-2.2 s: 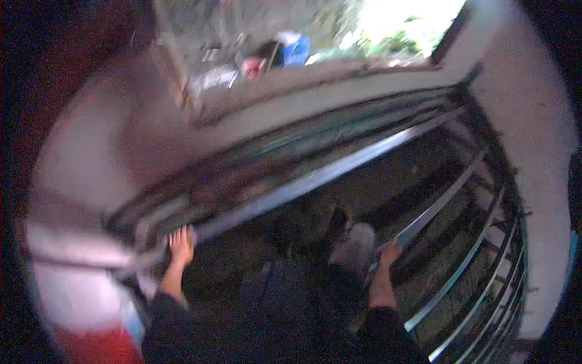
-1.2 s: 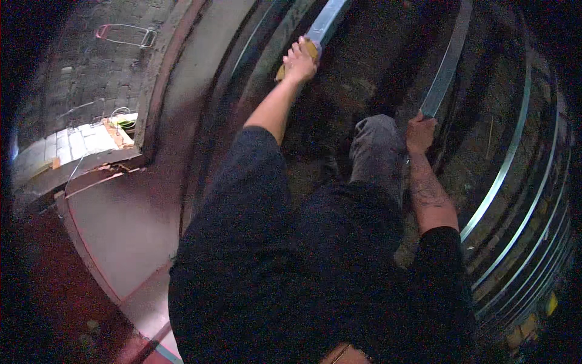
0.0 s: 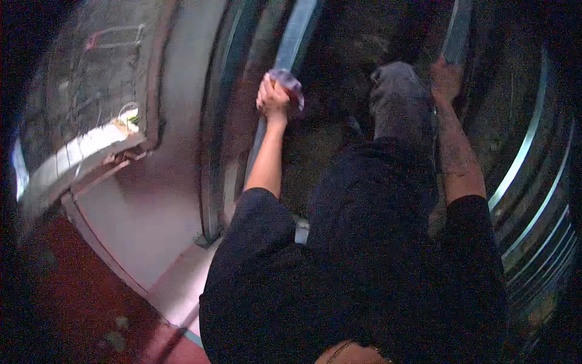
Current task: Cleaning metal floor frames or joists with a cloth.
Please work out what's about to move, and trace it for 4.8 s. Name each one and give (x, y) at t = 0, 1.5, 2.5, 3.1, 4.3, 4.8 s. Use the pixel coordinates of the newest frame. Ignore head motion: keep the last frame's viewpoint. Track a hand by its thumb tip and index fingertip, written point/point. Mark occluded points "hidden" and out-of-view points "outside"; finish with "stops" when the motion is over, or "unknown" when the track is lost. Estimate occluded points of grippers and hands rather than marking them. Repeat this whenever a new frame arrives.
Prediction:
multicolored cleaning cloth: (286, 89) (287, 59) (249, 193) (298, 8) (272, 98) (303, 3)
left hand: (281, 80)/(267, 74) (288, 49)/(289, 54) (259, 197)/(238, 190) (304, 19)/(282, 9) (269, 105)/(264, 99) (307, 11)/(288, 6)
right hand: (442, 61)/(450, 65) (446, 65)/(462, 73) (436, 60)/(452, 65) (438, 60)/(457, 67) (441, 59)/(453, 72) (437, 56)/(450, 67)

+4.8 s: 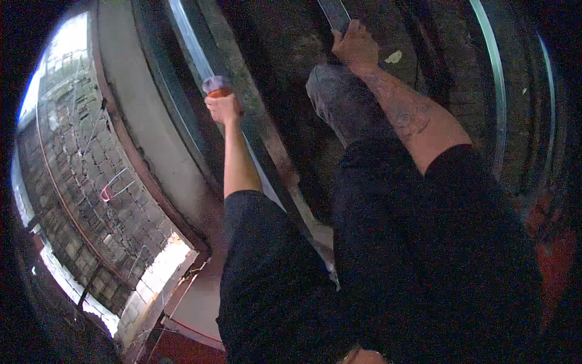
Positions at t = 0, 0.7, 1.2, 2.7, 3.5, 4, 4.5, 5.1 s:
multicolored cleaning cloth: (217, 88) (302, 237) (241, 117) (213, 80) (294, 237) (204, 87) (261, 162) (265, 168)
left hand: (226, 91)/(211, 99) (309, 240)/(294, 237) (249, 121)/(233, 125) (193, 77)/(200, 84) (287, 220)/(295, 228) (192, 91)/(199, 88) (269, 164)/(247, 167) (276, 172)/(249, 169)
right hand: (334, 31)/(354, 27) (338, 25)/(358, 19) (342, 32)/(360, 32) (332, 33)/(351, 27) (349, 30)/(368, 17) (322, 30)/(341, 26) (340, 28)/(358, 23) (344, 29)/(361, 27)

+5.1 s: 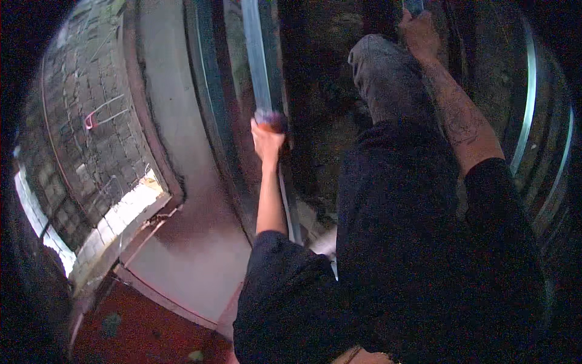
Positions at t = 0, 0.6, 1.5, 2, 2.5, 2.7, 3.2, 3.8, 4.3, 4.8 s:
multicolored cleaning cloth: (271, 121) (250, 3) (271, 150) (243, 64) (282, 205) (269, 179) (260, 10) (281, 192) (265, 77) (245, 16)
left hand: (281, 129)/(254, 117) (259, 12)/(229, 4) (255, 134)/(269, 138) (243, 46)/(258, 48) (274, 188)/(286, 192) (254, 165)/(268, 166) outside/(238, 4) (291, 189)/(269, 183) (269, 85)/(245, 79) (256, 12)/(230, 9)
right hand: (407, 14)/(421, 20) (398, 7)/(415, 9) (405, 10)/(424, 9) (403, 16)/(424, 17) (405, 12)/(424, 13) (401, 8)/(421, 8) (407, 13)/(427, 15) (409, 9)/(430, 10) (409, 13)/(430, 13) (406, 13)/(427, 14)

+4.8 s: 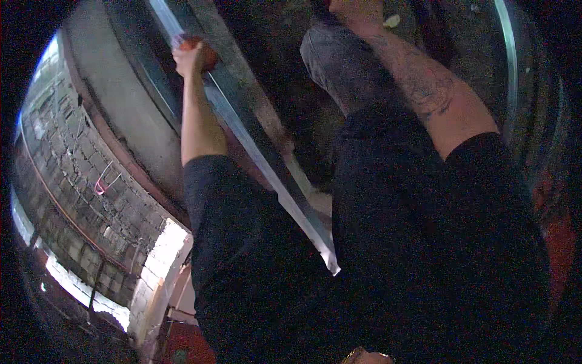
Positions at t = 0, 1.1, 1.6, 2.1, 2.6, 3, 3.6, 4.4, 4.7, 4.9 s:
multicolored cleaning cloth: (197, 50) (258, 128) (291, 191) (286, 177) (260, 155) (283, 184) (213, 54) (299, 213) (262, 144) (217, 83)
left hand: (204, 43)/(181, 49) (270, 106)/(237, 119) (291, 185)/(290, 185) (275, 166)/(273, 170) (267, 155)/(258, 156) (298, 184)/(293, 187) (232, 55)/(201, 63) (309, 214)/(294, 214) (271, 147)/(255, 145) (229, 86)/(214, 90)
right hand: outside (346, 19)/outside (357, 124)/(342, 94) (361, 162)/(349, 130) (389, 1)/(390, 1) (419, 0)/(416, 4) outside outside outside outside

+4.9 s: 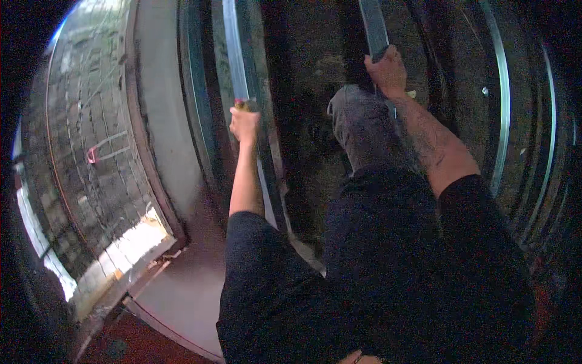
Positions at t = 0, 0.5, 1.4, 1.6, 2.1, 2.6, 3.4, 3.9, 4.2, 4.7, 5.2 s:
multicolored cleaning cloth: (243, 106) (263, 179) (239, 53) (241, 84) (281, 246) (248, 127) (270, 231) (253, 143) (242, 51) (264, 193) (267, 196)
left hand: (252, 114)/(237, 112) (267, 184)/(254, 179) (248, 60)/(232, 62) (262, 93)/(234, 83) (291, 246)/(276, 244) (256, 132)/(242, 127) (273, 218)/(275, 217) (265, 146)/(245, 145) (254, 55)/(231, 58) (265, 179)/(269, 183) (275, 189)/(271, 185)

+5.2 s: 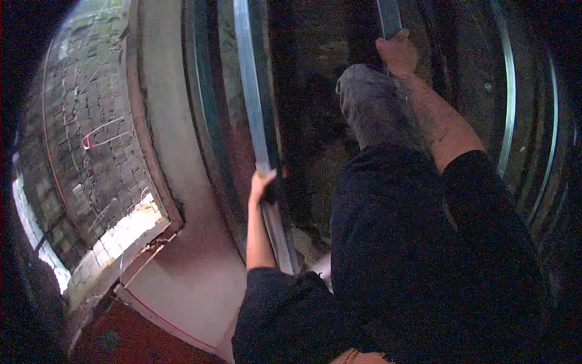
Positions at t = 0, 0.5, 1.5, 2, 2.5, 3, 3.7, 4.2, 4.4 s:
multicolored cleaning cloth: (266, 180) (246, 31) (261, 165) (234, 39) (275, 219) (250, 137) (250, 105) (280, 220) (263, 155)
left hand: (275, 172)/(270, 169) (263, 35)/(238, 38) (277, 164)/(259, 159) (230, 19)/(239, 23) (273, 213)/(277, 212) (260, 134)/(243, 128) (262, 113)/(240, 114) (285, 225)/(274, 225) (268, 161)/(258, 160)
right hand: (379, 42)/(400, 36) (385, 43)/(404, 43) (376, 48)/(390, 34) (372, 34)/(393, 32) (388, 43)/(406, 36) (380, 41)/(402, 39) (370, 31)/(392, 25) (383, 33)/(393, 14) (377, 34)/(396, 20)

